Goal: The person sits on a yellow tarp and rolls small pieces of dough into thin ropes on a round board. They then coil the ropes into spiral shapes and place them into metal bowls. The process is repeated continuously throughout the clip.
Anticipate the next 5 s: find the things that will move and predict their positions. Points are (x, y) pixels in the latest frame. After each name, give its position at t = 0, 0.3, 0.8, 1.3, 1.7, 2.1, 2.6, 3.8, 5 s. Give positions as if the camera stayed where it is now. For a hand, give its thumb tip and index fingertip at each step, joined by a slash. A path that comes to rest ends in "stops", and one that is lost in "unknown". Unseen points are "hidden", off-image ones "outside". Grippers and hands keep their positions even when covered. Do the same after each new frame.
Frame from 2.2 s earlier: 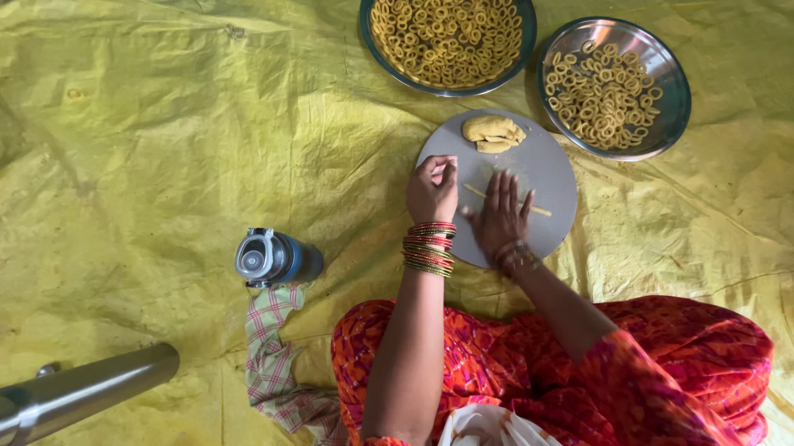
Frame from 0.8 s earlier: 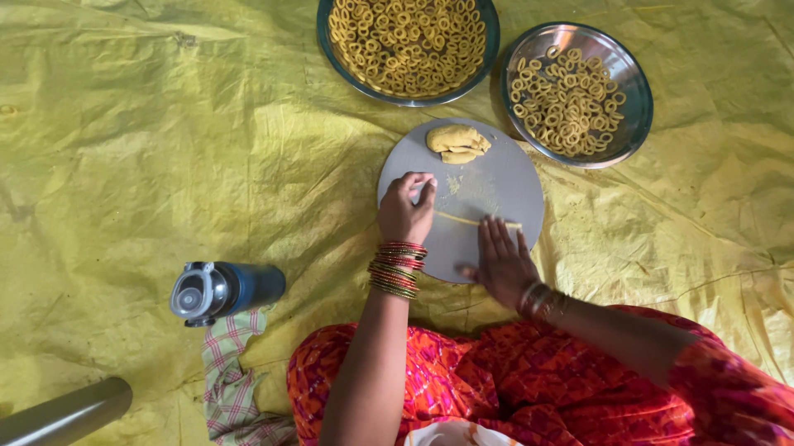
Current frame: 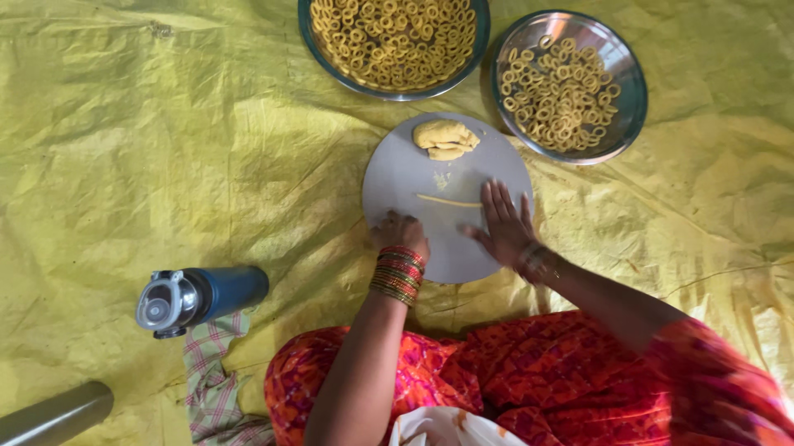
thin dough rope: (463, 204) (469, 201) (478, 188) (476, 191) (478, 214) (477, 195) (475, 200) (465, 223) (460, 227)
left hand: (427, 240)/(405, 222) (427, 246)/(407, 224) (427, 251)/(407, 214) (434, 252)/(407, 210) (430, 234)/(413, 204) (435, 258)/(409, 212) (435, 254)/(411, 211) (431, 230)/(402, 199) (400, 168)/(399, 160)
right hand: (465, 230)/(488, 185) (474, 231)/(503, 186) (480, 206)/(510, 160) (482, 207)/(513, 164) (492, 261)/(516, 211) (484, 222)/(514, 177) (472, 213)/(503, 168) (453, 267)/(474, 216) (442, 271)/(467, 224)

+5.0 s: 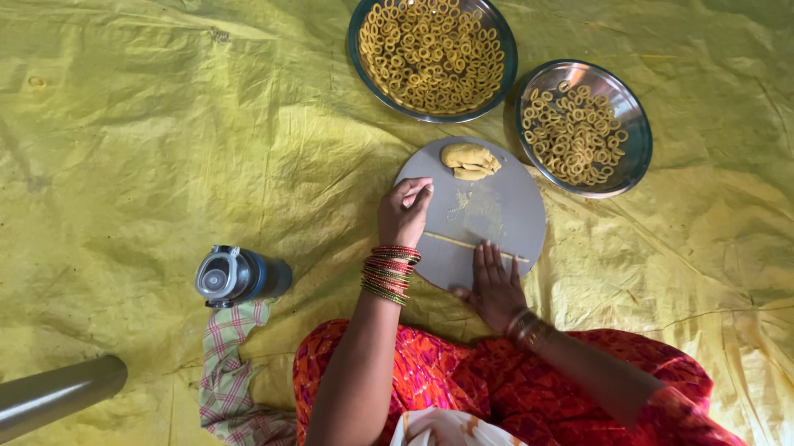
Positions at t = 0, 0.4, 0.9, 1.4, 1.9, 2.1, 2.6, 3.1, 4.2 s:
thin dough rope: (474, 247) (482, 217) (486, 212) (479, 230) (477, 241) (482, 224) (474, 254) stops
right hand: (455, 287)/(481, 244) (451, 223)/(486, 195) (453, 215)/(493, 188) (434, 236)/(468, 202) (429, 259)/(463, 224) (438, 224)/(478, 195) (416, 262)/(424, 228) (399, 267)/(406, 232) (425, 270)/(450, 234)

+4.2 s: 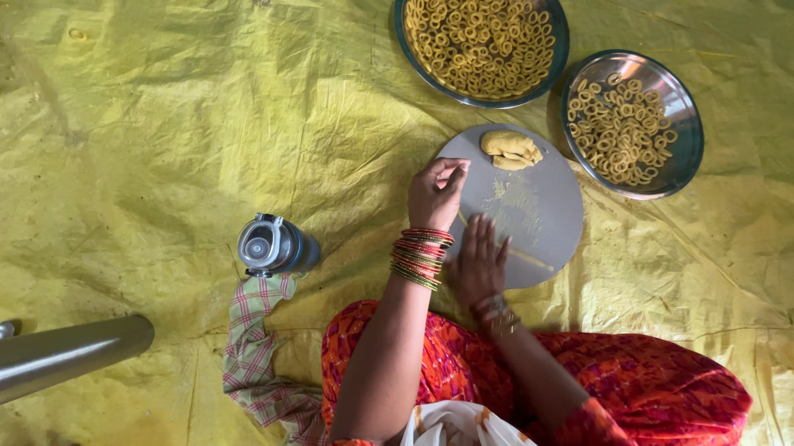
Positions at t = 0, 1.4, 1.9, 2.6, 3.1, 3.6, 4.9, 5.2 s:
thin dough rope: (499, 244) (498, 236) (490, 247) (492, 243) (500, 229) (498, 216) (480, 232) (487, 221)
left hand: (465, 163)/(466, 160) (468, 168)/(468, 163) (465, 167)/(465, 164) (462, 171)/(461, 170) (462, 178)/(460, 177) (442, 206)/(439, 193) (425, 218)/(432, 181) (430, 216)/(434, 192)
right hand: (448, 253)/(476, 219) (432, 232)/(451, 196) (437, 272)/(447, 235) (454, 272)/(490, 237) (477, 239)/(520, 213) (502, 229)/(543, 201) (476, 295)/(504, 253) (499, 253)/(535, 227)

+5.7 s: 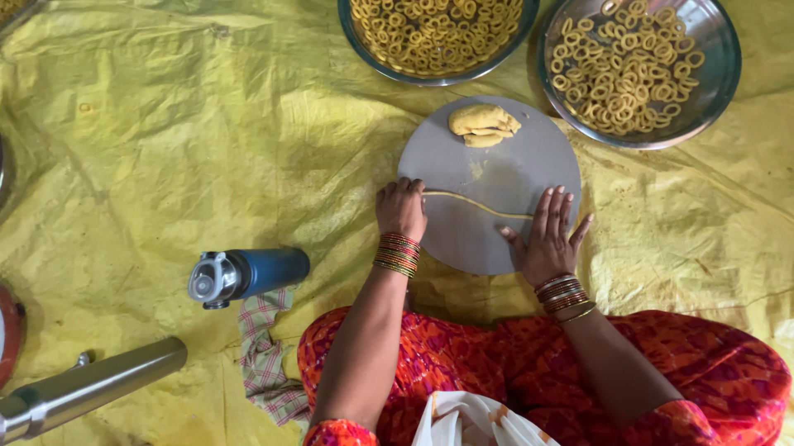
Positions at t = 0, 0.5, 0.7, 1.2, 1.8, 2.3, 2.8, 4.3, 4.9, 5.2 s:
thin dough rope: (478, 204) (472, 200) (472, 199) (508, 209) (506, 219) (508, 217) (508, 217) (494, 228) (498, 224) (495, 220)
left hand: (420, 199)/(420, 188) (415, 197)/(419, 194) (414, 197)/(419, 196) (456, 219)/(457, 210) (457, 203)/(462, 194) (462, 212)/(466, 198) (460, 222)/(464, 206) (449, 212)/(451, 203) (454, 214)/(465, 196) (461, 223)/(461, 215)
right hand: (500, 226)/(550, 189) (496, 227)/(510, 192) (500, 228)/(503, 200) (468, 239)/(484, 204) (474, 228)/(477, 212) (473, 227)/(474, 218) (476, 225)/(477, 218) (591, 188)/(591, 164) (475, 228)/(474, 217) (493, 219)/(484, 208)

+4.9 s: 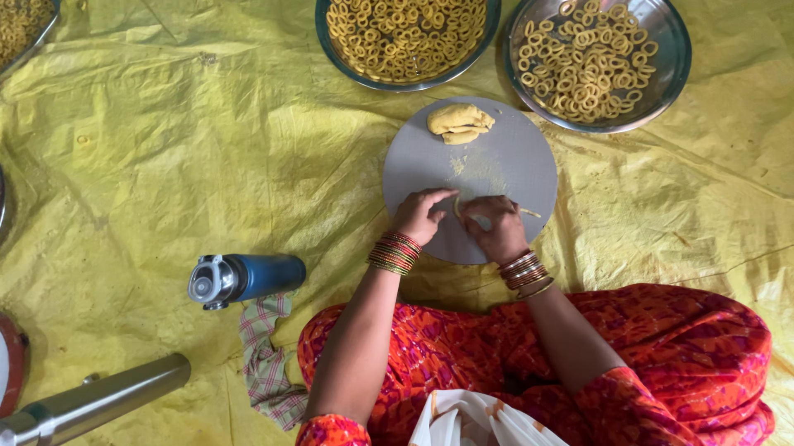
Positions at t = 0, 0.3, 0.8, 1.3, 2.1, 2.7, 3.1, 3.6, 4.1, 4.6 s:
thin dough rope: (489, 217) (486, 214) (480, 213) (476, 218) (476, 222) (470, 217) stops
small dough ring: hidden hidden hidden hidden hidden (442, 210) (454, 210) (458, 216) (510, 152) hidden
left hand: (446, 212)/(454, 193) (454, 220)/(454, 213) (451, 210)/(451, 203) (448, 203)/(451, 194) (448, 221)/(449, 210) (446, 216)/(444, 201) (452, 214)/(452, 193) (452, 212)/(459, 189) (439, 201)/(441, 189) (441, 208)/(442, 192)
right hand: (467, 222)/(465, 212) (483, 212)/(474, 203) (470, 217)/(473, 195) (460, 225)/(458, 212) (457, 225)/(455, 217) (482, 213)/(474, 189) (474, 209)/(472, 188) (505, 228)/(464, 210) (520, 182)/(508, 171) (472, 224)/(471, 213)

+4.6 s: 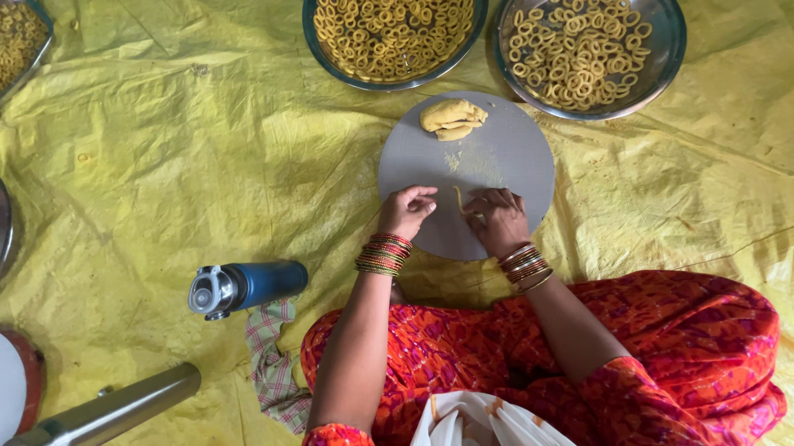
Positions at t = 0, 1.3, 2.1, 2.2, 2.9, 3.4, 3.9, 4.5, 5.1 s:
small dough ring: hidden hidden hidden hidden hidden (439, 206) (448, 207) (451, 221) hidden
left hand: (436, 207)/(436, 190) (449, 211)/(453, 194) (446, 206)/(448, 194) (446, 207)/(449, 197) (446, 213)/(449, 206) (444, 215)/(443, 198) (446, 213)/(450, 195) (444, 212)/(448, 196) (437, 206)/(436, 196)
right hand: (468, 221)/(466, 210) (475, 206)/(469, 200) (454, 224)/(447, 214) (453, 223)/(448, 211) (457, 217)/(454, 206) (470, 208)/(463, 192) (466, 206)/(458, 195) (466, 222)/(456, 212) (488, 195)/(491, 170)

